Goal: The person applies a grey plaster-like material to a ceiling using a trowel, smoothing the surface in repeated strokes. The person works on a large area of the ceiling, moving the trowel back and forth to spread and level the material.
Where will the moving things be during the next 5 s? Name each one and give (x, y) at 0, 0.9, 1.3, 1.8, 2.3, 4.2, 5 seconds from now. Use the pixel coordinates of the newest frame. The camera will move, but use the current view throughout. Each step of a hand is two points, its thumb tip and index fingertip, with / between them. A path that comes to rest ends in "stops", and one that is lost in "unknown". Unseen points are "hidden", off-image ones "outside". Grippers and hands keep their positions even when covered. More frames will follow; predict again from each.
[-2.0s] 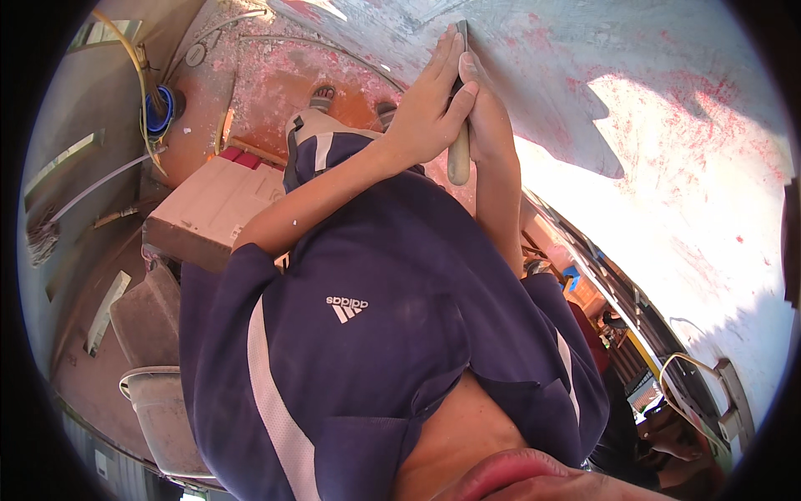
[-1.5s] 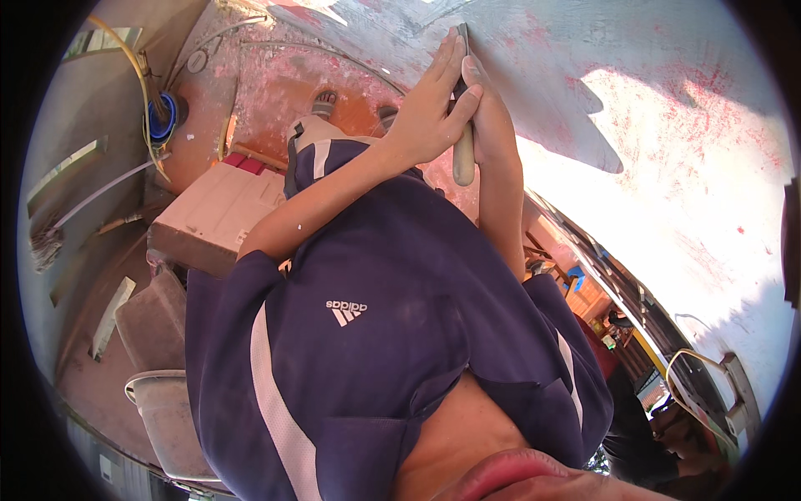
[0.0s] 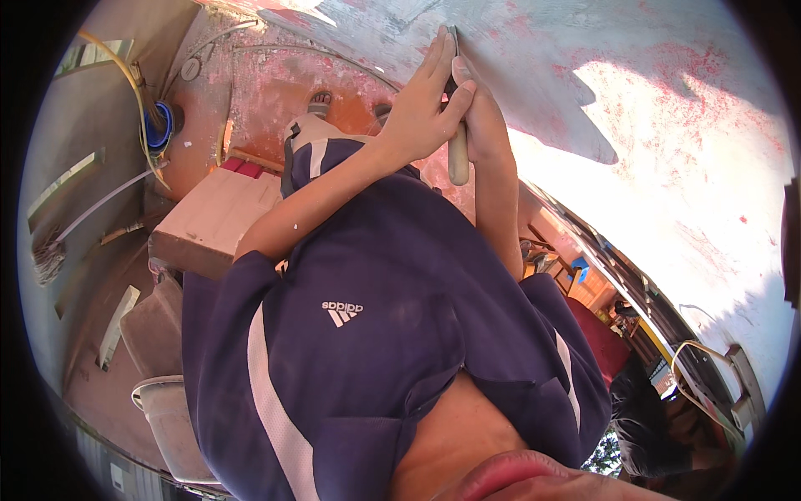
metal putty knife with wooden handle: (457, 108) (452, 103) (451, 100) (451, 101) (420, 73) (375, 118) (415, 99)
left hand: (468, 85)/(446, 34) (467, 73)/(438, 24) (470, 66)/(436, 23) (468, 67)/(441, 27) (426, 33)/(410, 8) (197, 59)/(195, 29) (318, 49)/(346, 10)
right hand: (457, 54)/(433, 56) (455, 47)/(429, 56) (452, 45)/(426, 47) (460, 49)/(429, 55) (422, 19)/(399, 23) (378, 114)/(377, 111) (427, 96)/(416, 96)

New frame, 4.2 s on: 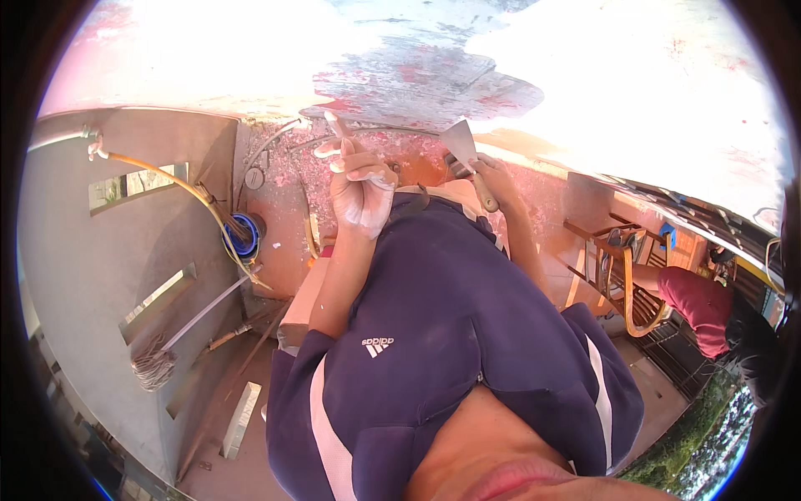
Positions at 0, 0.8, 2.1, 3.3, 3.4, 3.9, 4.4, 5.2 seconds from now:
metal putty knife with wooden handle: (468, 163) (511, 136) (470, 82) (456, 84) (444, 74) (445, 84) (456, 82) (465, 90)
left hand: (335, 146)/(322, 121) (448, 119)/(456, 85) (447, 99)/(468, 129) (439, 103)/(466, 118) (431, 100)/(457, 108) (430, 108)/(453, 115) (446, 105)/(467, 114) (449, 109)/(472, 125)
right hand: (471, 159)/(466, 157) (520, 131)/(510, 133) (493, 85)/(487, 98) (479, 87)/(470, 96) (477, 84)/(466, 92) (473, 90)/(466, 101) (480, 87)/(471, 98) (487, 95)/(479, 108)

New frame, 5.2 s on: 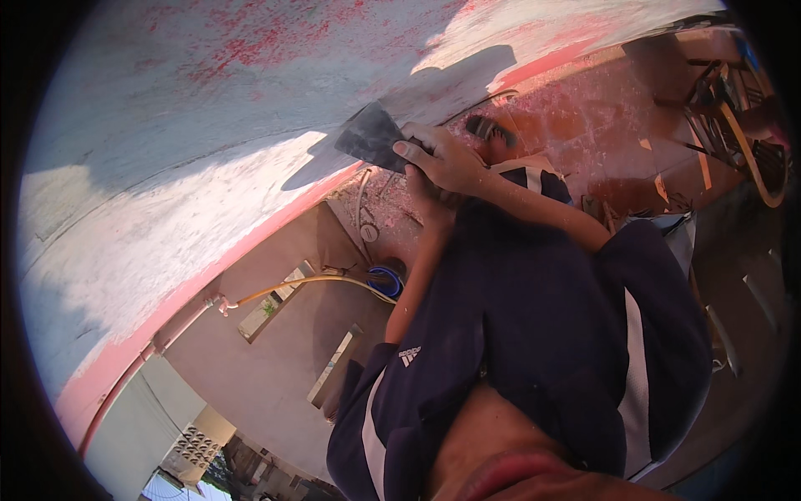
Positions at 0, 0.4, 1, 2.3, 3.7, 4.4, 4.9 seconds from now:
metal putty knife with wooden handle: (388, 147) (381, 147) (519, 135) (445, 195) (299, 186) (341, 180) (332, 185)
left hand: (397, 166)/(435, 151) (381, 165)/(415, 142) (410, 189)/(415, 174) (368, 232)/(373, 219) (283, 174)/(326, 153) (314, 165)/(355, 148) (309, 166)/(349, 163)
right hand: (394, 148)/(407, 155) (384, 146)/(393, 149) (527, 137)/(531, 137) (438, 209)/(452, 181) (309, 210)/(300, 164) (368, 191)/(363, 196) (366, 197)/(349, 201)

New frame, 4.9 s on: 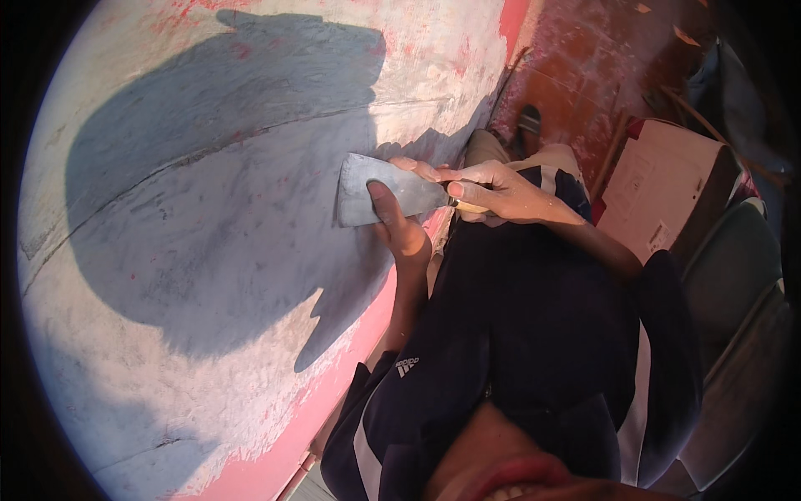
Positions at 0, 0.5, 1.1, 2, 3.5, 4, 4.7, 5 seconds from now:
metal putty knife with wooden handle: (411, 194) (425, 183) (423, 186) (372, 190) (370, 203) (381, 203) (368, 190) (360, 198)
left hand: (371, 182)/(415, 163) (375, 167)/(421, 162) (376, 166)/(428, 162) (384, 172)/(437, 163) (391, 189)/(422, 183) (400, 181)/(431, 191) (398, 171)/(431, 176) (380, 175)/(421, 186)
right hand: (453, 187)/(441, 205) (463, 188)/(438, 182) (461, 188)/(437, 192) (445, 186)/(435, 198) (440, 199)/(439, 224) (457, 203)/(457, 230) (454, 178)/(453, 208) (452, 184)/(443, 210)

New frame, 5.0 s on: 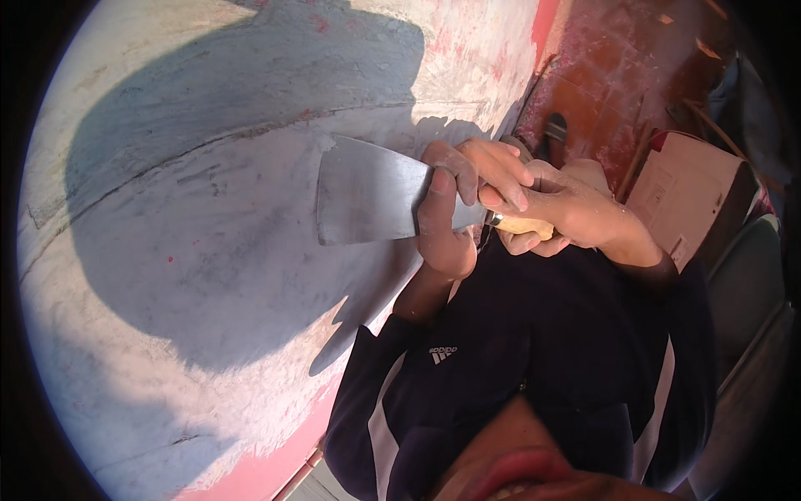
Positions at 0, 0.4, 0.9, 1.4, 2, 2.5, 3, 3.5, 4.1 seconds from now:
metal putty knife with wooden handle: (407, 197) (418, 191) (434, 179) (376, 196) (393, 238) (355, 266) (376, 256) (371, 255) (373, 238)
left hand: (433, 174)/(470, 188) (453, 165)/(480, 186) (462, 154)/(485, 175) (438, 178)/(449, 185) (408, 230)/(462, 238) (329, 259)/(416, 232) (343, 234)/(423, 237) (334, 238)/(410, 240) (334, 224)/(400, 226)
right hand: (502, 188)/(487, 214) (505, 184)/(498, 215) (509, 173)/(508, 204) (488, 200)/(482, 214) (518, 246)/(480, 265) (489, 273)/(458, 280) (504, 274)/(475, 269) (490, 267)/(436, 244) (473, 245)/(426, 224)

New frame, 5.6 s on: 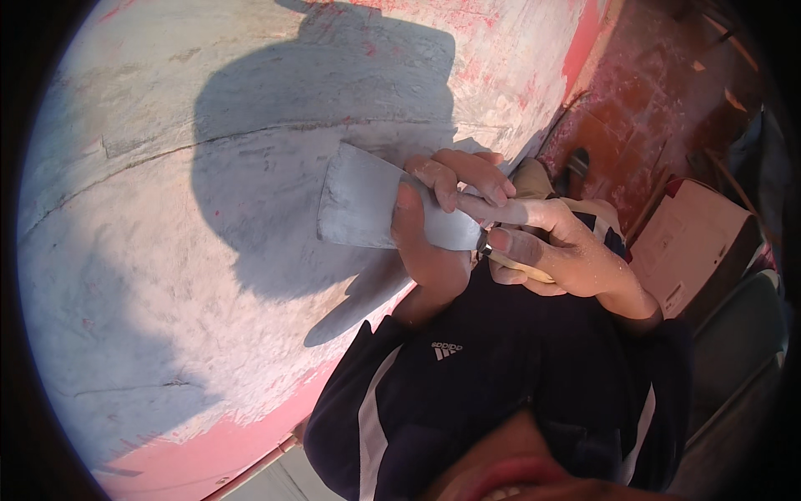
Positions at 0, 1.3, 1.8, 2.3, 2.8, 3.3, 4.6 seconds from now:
metal putty knife with wooden handle: (407, 210) (402, 212) (402, 208) (376, 216) (415, 202) (503, 157) (518, 154)
left hand: (382, 192)/(445, 201) (399, 193)/(454, 177) (396, 190)/(458, 168) (375, 205)/(434, 144) (411, 173)/(465, 144) (513, 156)/(523, 148) (494, 151)/(499, 151)
right hand: (487, 239)/(446, 211) (506, 236)/(460, 203) (490, 237)/(448, 209) (491, 236)/(438, 206) (500, 218)/(455, 198) (528, 165)/(523, 164) (501, 137)/(508, 138)

